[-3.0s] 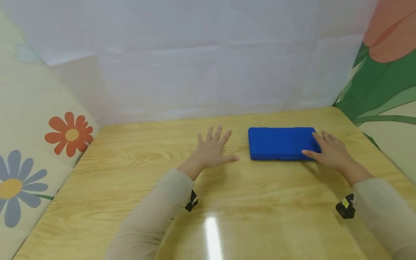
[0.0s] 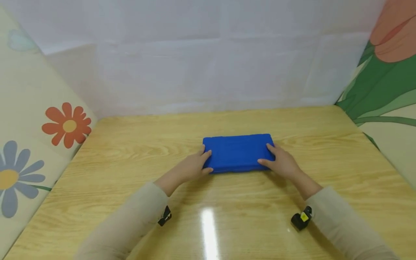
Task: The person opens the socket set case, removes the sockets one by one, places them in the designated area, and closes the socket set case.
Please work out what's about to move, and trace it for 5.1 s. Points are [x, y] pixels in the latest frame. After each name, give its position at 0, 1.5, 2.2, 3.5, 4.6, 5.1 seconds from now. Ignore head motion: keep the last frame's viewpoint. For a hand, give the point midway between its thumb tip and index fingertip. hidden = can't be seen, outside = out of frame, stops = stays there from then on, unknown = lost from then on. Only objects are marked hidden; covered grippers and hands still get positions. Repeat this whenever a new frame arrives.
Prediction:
blue plastic socket set case: [239, 153] [230, 158] [230, 157] [226, 164] [222, 169] [222, 170]
left hand: [200, 159] [195, 168] [194, 165] [188, 171] [175, 164] [183, 179]
right hand: [249, 151] [225, 177] [223, 174] [218, 187] [239, 160] [240, 151]

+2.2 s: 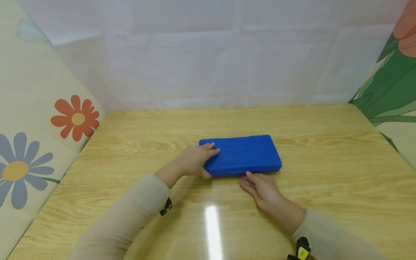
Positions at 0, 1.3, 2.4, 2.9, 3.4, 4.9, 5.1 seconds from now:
blue plastic socket set case: [240, 155] [236, 162] [232, 167] [232, 168] [232, 169] [228, 168] [228, 168]
left hand: [203, 163] [196, 168] [184, 160] [192, 176] [190, 182] [187, 181] [187, 181]
right hand: [232, 173] [228, 185] [251, 158] [252, 150] [252, 136] [241, 135] [241, 136]

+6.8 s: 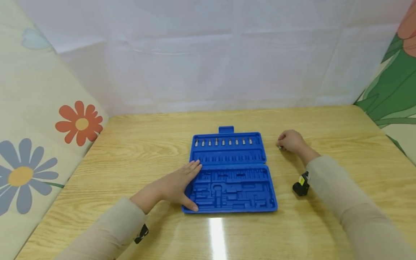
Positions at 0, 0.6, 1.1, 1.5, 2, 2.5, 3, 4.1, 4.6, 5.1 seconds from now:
small silver bit socket: [250, 141] [250, 141] [250, 141] [250, 141] [250, 142] [250, 141] [251, 140] [284, 144] stops
right hand: [264, 142] [265, 141] [251, 137] [238, 139] [235, 141] [234, 137] [236, 136] [269, 137] [268, 140] [270, 140]

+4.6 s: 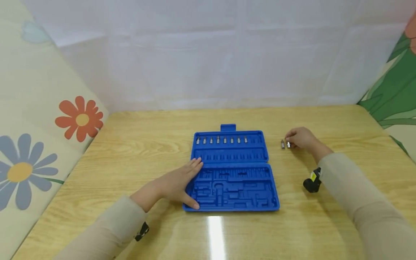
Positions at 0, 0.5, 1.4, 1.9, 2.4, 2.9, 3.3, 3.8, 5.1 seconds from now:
small silver bit socket: [246, 139] [246, 139] [246, 139] [246, 139] [245, 141] [246, 140] [242, 139] [266, 138] [291, 145]
right hand: [270, 139] [272, 139] [265, 133] [236, 136] [230, 141] [231, 137] [228, 134] [251, 131] [275, 141]

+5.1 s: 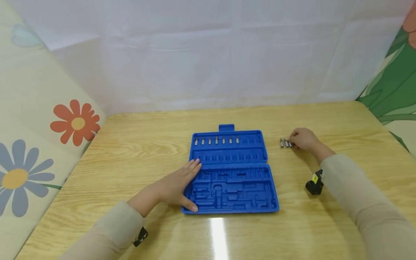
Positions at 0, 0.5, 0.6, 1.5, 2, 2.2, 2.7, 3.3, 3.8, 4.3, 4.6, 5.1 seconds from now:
small silver bit socket: [237, 140] [237, 140] [237, 140] [237, 141] [237, 140] [237, 140] [237, 140] [247, 135] [290, 136] [296, 143] stops
right hand: [275, 140] [271, 133] [265, 132] [224, 139] [222, 135] [222, 134] [222, 135] [233, 130] [273, 130] [279, 139] [280, 140] [280, 133]

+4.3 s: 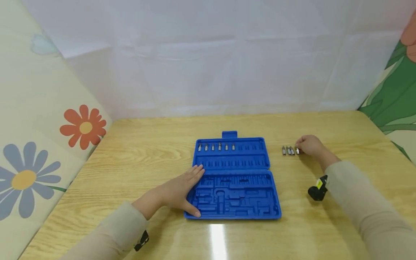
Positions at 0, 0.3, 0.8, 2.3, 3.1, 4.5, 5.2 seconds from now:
small silver bit socket: [233, 147] [233, 147] [233, 147] [233, 147] [233, 146] [304, 148] [302, 152]
right hand: [281, 146] [282, 146] [282, 140] [217, 143] [217, 142] [287, 142] [285, 147]

